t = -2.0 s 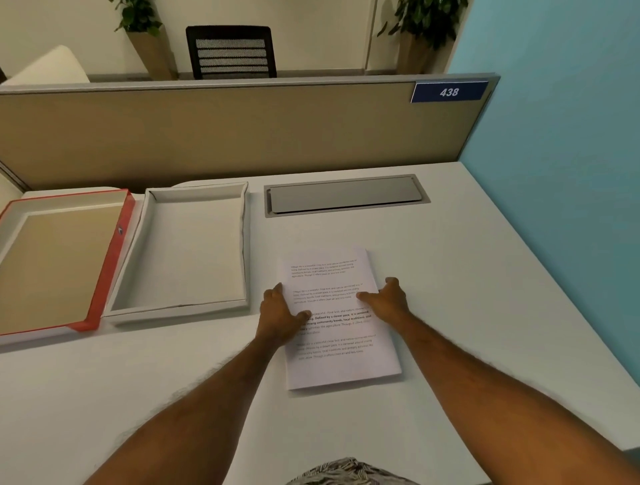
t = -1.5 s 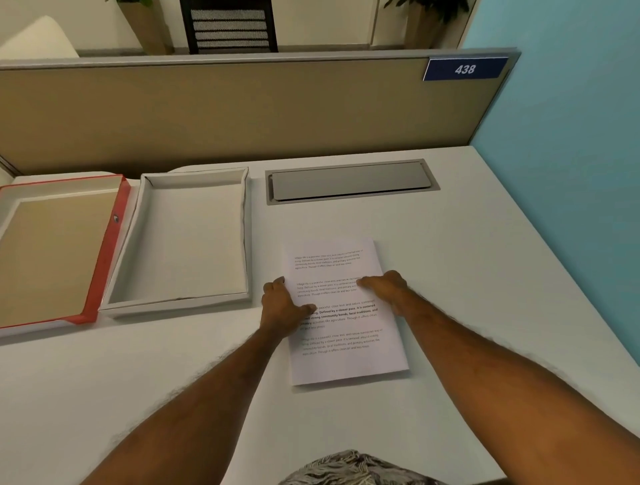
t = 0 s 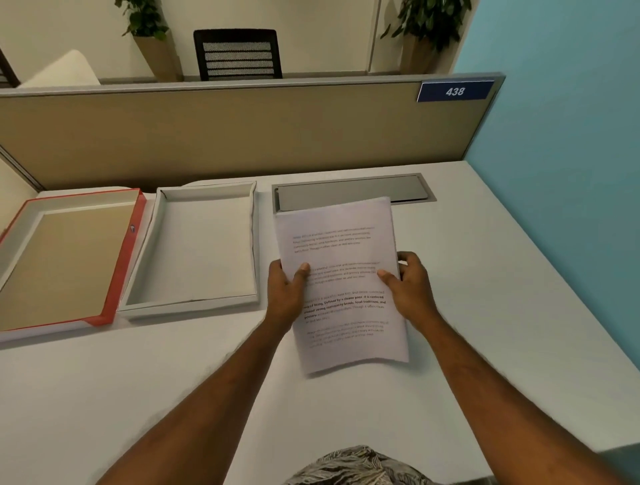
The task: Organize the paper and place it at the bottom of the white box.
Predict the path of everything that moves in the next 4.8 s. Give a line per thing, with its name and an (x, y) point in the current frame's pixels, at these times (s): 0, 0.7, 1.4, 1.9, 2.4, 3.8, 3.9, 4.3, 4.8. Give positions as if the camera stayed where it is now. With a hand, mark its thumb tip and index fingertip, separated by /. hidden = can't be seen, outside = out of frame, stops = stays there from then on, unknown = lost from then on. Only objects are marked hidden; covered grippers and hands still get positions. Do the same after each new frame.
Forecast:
stack of printed paper: (343, 285) (350, 259) (349, 260) (346, 260) (340, 259) (194, 240) (194, 241) (200, 245) (197, 246)
left hand: (305, 264)/(292, 263) (300, 208)/(298, 214) (314, 256)/(301, 238) (307, 283)/(298, 267) (298, 258)/(292, 261) (157, 230)/(152, 239) (159, 231)/(154, 239) (168, 244)/(163, 247) (164, 252)/(157, 252)
right hand: (380, 271)/(390, 258) (406, 212)/(405, 213) (384, 256)/(397, 247) (375, 279)/(387, 264) (375, 259)/(383, 262) (221, 223)/(235, 226) (220, 225)/(234, 228) (224, 233)/(240, 236) (218, 246)/(231, 242)

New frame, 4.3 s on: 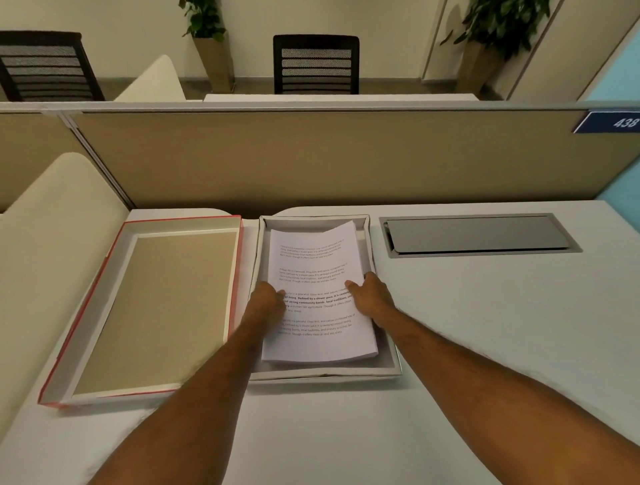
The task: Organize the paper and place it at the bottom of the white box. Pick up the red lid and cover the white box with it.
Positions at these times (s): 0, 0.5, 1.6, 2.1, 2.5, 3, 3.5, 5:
stack of printed paper: (317, 294) (318, 297) (301, 327) stops
red box lid: (155, 305) (155, 305) (155, 305) (164, 301) (159, 300) (139, 277) (240, 228) (305, 253)
left hand: (283, 291)/(276, 293) (280, 301)/(273, 301) (171, 363)/(145, 340) (154, 387)/(127, 368) (136, 383)/(70, 409) (142, 336)/(107, 335) (214, 333)/(188, 291) (222, 259)/(247, 264)
right hand: (347, 282)/(359, 284) (343, 299)/(353, 292) (211, 358)/(231, 332) (188, 387)/(196, 373) (181, 378)/(184, 382) (156, 354)/(170, 338) (247, 155)/(241, 193) (380, 265)/(375, 255)

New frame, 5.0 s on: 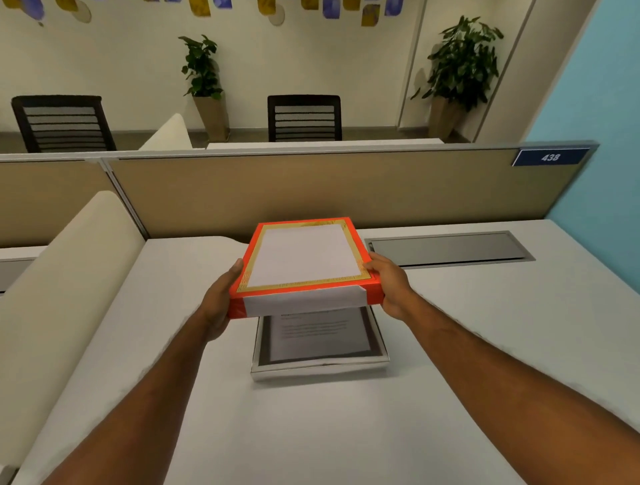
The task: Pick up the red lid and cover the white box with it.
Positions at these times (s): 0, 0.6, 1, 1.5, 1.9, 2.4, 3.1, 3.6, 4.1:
red box lid: (304, 262) (314, 276) (317, 295) (316, 303) (315, 304) (317, 304) (315, 315) (316, 309) (316, 305)
left hand: (241, 263)/(260, 269) (258, 282)/(271, 285) (269, 321)/(259, 310) (269, 344)/(257, 325) (271, 352)/(255, 329) (262, 314)/(247, 300) (313, 272)/(301, 258) (312, 291)/(300, 272) (311, 327)/(298, 301)
right hand: (365, 267)/(360, 260) (369, 300)/(372, 281) (368, 320)/(375, 300) (370, 335)/(377, 311) (369, 341)/(378, 316) (368, 307)/(378, 291) (335, 263)/(343, 247) (338, 283)/(345, 262) (343, 324)/(350, 297)

